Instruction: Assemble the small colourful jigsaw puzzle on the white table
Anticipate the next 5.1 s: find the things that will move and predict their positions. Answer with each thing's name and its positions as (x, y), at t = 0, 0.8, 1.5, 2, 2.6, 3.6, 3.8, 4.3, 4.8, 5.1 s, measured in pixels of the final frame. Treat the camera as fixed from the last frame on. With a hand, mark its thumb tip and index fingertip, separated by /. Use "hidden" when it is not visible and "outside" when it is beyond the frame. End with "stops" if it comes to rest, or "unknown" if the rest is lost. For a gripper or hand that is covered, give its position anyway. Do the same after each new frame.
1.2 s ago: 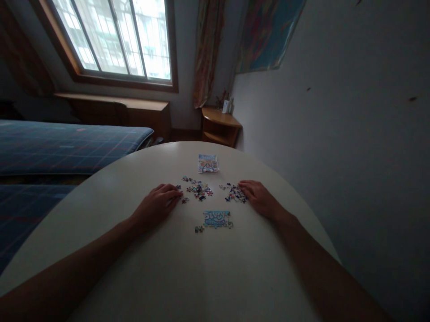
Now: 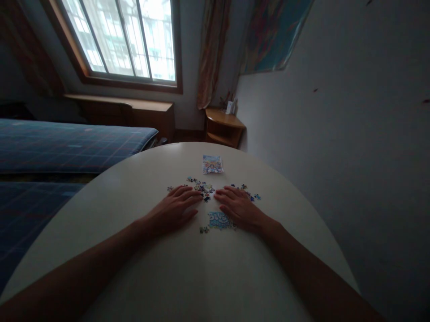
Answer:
dark blue and pink jigsaw piece: hidden hidden (211, 190) (211, 190) (208, 187) (207, 207) (207, 209) (205, 217) stops
left hand: (195, 210)/(204, 200) (189, 199)/(191, 199) (191, 204)/(197, 200) (192, 203)/(196, 199) (192, 205)/(196, 204) (200, 215)/(206, 210) (201, 218)/(208, 214) (204, 218)/(200, 218) stops
right hand: (220, 206)/(213, 197) (223, 204)/(216, 197) (223, 203)/(216, 197) (223, 203)/(216, 197) (206, 185)/(205, 181) (206, 210)/(208, 203) (204, 213)/(209, 203) (215, 224)/(211, 214) stops

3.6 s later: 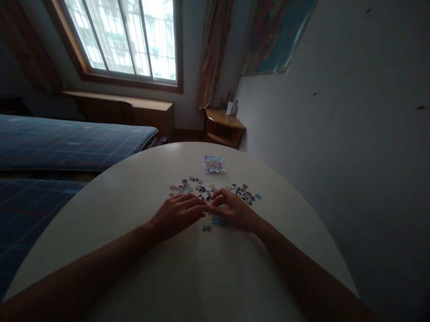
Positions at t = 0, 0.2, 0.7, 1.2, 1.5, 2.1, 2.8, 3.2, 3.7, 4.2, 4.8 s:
dark blue and pink jigsaw piece: (210, 206) (211, 209) (208, 216) stops
orange and dark patterned jigsaw piece: (199, 200) (199, 200) (199, 200) (199, 200) (199, 200) (199, 200) (199, 200) (199, 200) (199, 200) (193, 203) (187, 202)
left hand: (204, 214)/(209, 209) (205, 217)/(212, 213) (207, 217)/(203, 217) (206, 219)/(203, 219) (205, 220)/(203, 219) (203, 222)/(207, 221) (207, 232)/(206, 217) (207, 235)/(209, 233) (173, 191)/(172, 195) (189, 204)/(192, 203) (177, 192)/(179, 191)
right hand: (209, 210)/(211, 202) (207, 212)/(211, 203) (218, 223)/(213, 214) (217, 223)/(213, 214) (217, 222)/(212, 213) (218, 222)/(213, 212) (218, 222)/(213, 212) (220, 220)/(214, 211) (233, 200)/(229, 197) (236, 197)/(232, 193) (237, 196)/(233, 193)

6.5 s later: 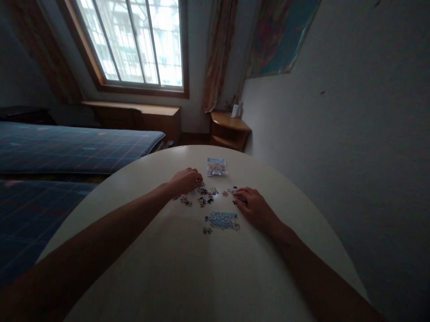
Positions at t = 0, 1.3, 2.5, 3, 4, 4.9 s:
multicoloured jigsaw edge piece: (202, 183) (204, 185) (209, 206) (211, 209) (210, 225) (209, 226)
left hand: (201, 184)/(202, 182) (202, 186)/(205, 185) (207, 206)/(208, 206) (209, 209)/(210, 208) (205, 223)/(208, 222) (206, 221)/(209, 225)
right hand: (236, 199)/(233, 196) (236, 200)/(233, 196) (223, 206)/(218, 203) (215, 212)/(212, 209) (215, 239)/(213, 238) (217, 238)/(213, 237)

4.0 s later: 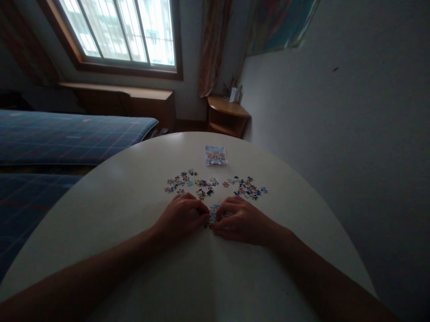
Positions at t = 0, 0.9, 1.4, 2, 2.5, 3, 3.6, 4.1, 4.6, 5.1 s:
left hand: (204, 215)/(207, 215) (205, 214)/(208, 218) (207, 217)/(208, 217) (201, 228)/(207, 223) (204, 231)/(208, 224) (206, 220)/(209, 220) (206, 226)/(205, 222) (206, 227)/(208, 223) (207, 228)/(210, 224) (206, 226)/(212, 225)
right hand: (216, 234)/(213, 231) (218, 232)/(213, 231) (217, 230)/(213, 231) (219, 234)/(212, 231) (221, 232)/(212, 230) (222, 238)/(212, 231) (220, 222)/(213, 214) (231, 216)/(218, 209) (239, 217)/(231, 210) (262, 185)/(259, 184)

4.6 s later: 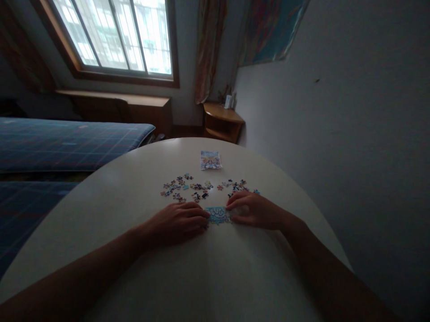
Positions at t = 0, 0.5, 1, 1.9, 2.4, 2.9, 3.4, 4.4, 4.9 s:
left hand: (202, 230)/(206, 226) (201, 228)/(207, 226) (201, 229)/(207, 227) (202, 228)/(207, 227) (201, 228)/(206, 227) (201, 228)/(206, 227) (201, 228)/(206, 227) (182, 193)/(188, 187) (179, 196)/(190, 192)
right hand: (233, 218)/(226, 212) (255, 187)/(253, 186) (263, 187)/(261, 186) (251, 185)/(245, 183) (245, 186)/(246, 180) (242, 187)/(244, 179) (236, 192)/(231, 183) (233, 197)/(224, 188) (232, 197)/(224, 188)

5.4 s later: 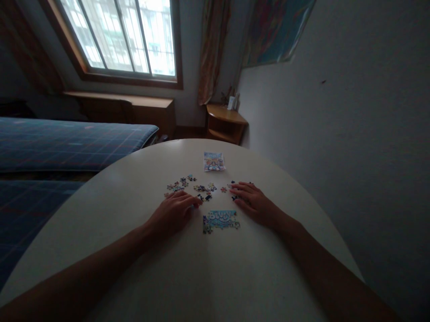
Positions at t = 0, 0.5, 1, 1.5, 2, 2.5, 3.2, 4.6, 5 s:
light blue jigsaw corner piece: (196, 204) (202, 208) (205, 213) (207, 215) hidden hidden hidden (199, 214) (199, 214)
left hand: (188, 208)/(201, 205) (199, 208)/(204, 205) (203, 212)/(208, 210) (204, 219)/(208, 219) (203, 227)/(213, 221) (204, 233)/(205, 229) (202, 233)/(205, 229) (174, 202)/(171, 201) (173, 207)/(173, 209)
right hand: (236, 200)/(228, 191) (221, 228)/(213, 214) (218, 230)/(212, 215) (218, 231)/(211, 216) (233, 227)/(222, 204) (224, 227)/(217, 211) (225, 227)/(218, 214) stops

